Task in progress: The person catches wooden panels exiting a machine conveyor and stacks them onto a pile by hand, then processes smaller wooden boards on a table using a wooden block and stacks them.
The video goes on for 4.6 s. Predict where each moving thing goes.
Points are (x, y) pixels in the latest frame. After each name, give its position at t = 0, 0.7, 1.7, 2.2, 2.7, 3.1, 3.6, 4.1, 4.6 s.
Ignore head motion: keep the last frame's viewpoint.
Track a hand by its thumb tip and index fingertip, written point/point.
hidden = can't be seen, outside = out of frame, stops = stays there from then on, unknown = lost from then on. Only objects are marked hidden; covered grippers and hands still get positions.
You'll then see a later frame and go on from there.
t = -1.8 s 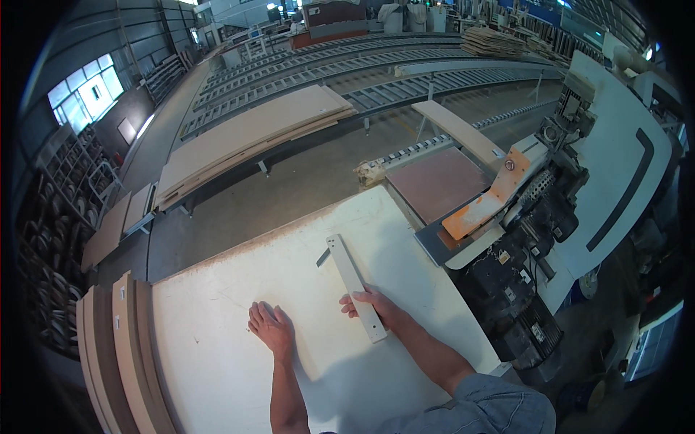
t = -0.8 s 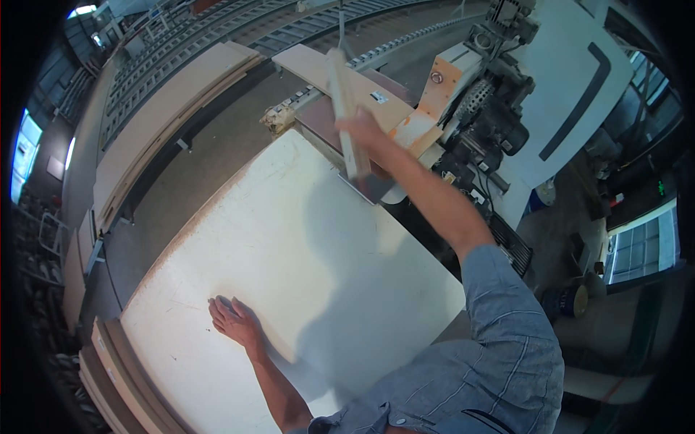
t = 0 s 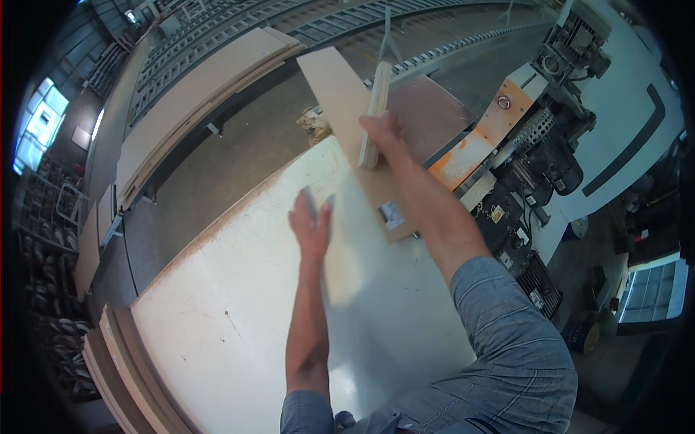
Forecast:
wooden block with metal blade: (376, 115) (329, 332) outside outside outside outside outside (365, 425) outside
pair of long tan labelled panels: (358, 136) (274, 374) (327, 433) (323, 432) (329, 429) (332, 425) (328, 417) outside outside
left hand: (322, 211)/(299, 197) (309, 366)/(287, 353) (318, 404)/(295, 390) (320, 403)/(295, 388) (322, 400)/(299, 384) (320, 399)/(299, 385) (324, 393)/(299, 378) outside outside
right hand: (361, 120)/(379, 118) (324, 350)/(331, 331) outside outside outside outside outside outside/(364, 425) outside

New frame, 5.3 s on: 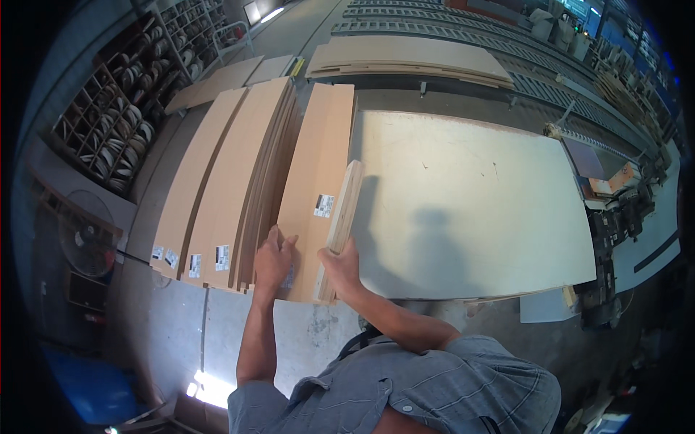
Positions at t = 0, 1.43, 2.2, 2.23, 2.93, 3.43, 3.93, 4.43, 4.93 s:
wooden block with metal blade: (339, 230) (439, 208) (512, 181) (511, 178) (492, 155) (492, 154) (491, 157) stops
pair of long tan labelled panels: (315, 184) (331, 121) stops
left hand: (289, 234)/(278, 226) (345, 220)/(323, 198) (481, 195)/(471, 182) (484, 190)/(475, 178) (488, 160)/(483, 161) (489, 160)/(483, 159) (494, 165)/(485, 155) (498, 165)/(487, 153) (501, 162)/(491, 153)
right hand: (322, 245)/(333, 233) (430, 226)/(427, 213) (511, 190)/(504, 186) (511, 186)/(504, 182) (502, 161)/(489, 160) (505, 157)/(488, 160) (500, 157)/(487, 157) (495, 165)/(484, 166) (499, 165)/(487, 166)

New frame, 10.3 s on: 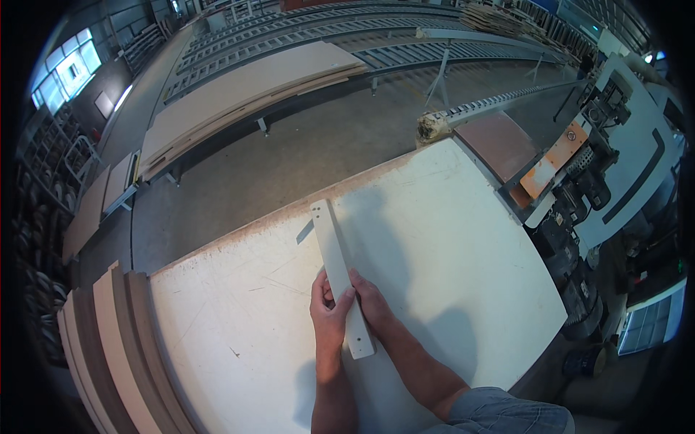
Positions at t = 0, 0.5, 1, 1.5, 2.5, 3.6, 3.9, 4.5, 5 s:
left hand: (351, 290)/(331, 269) (352, 290)/(331, 268) (352, 290)/(328, 270) (339, 293)/(321, 270) stops

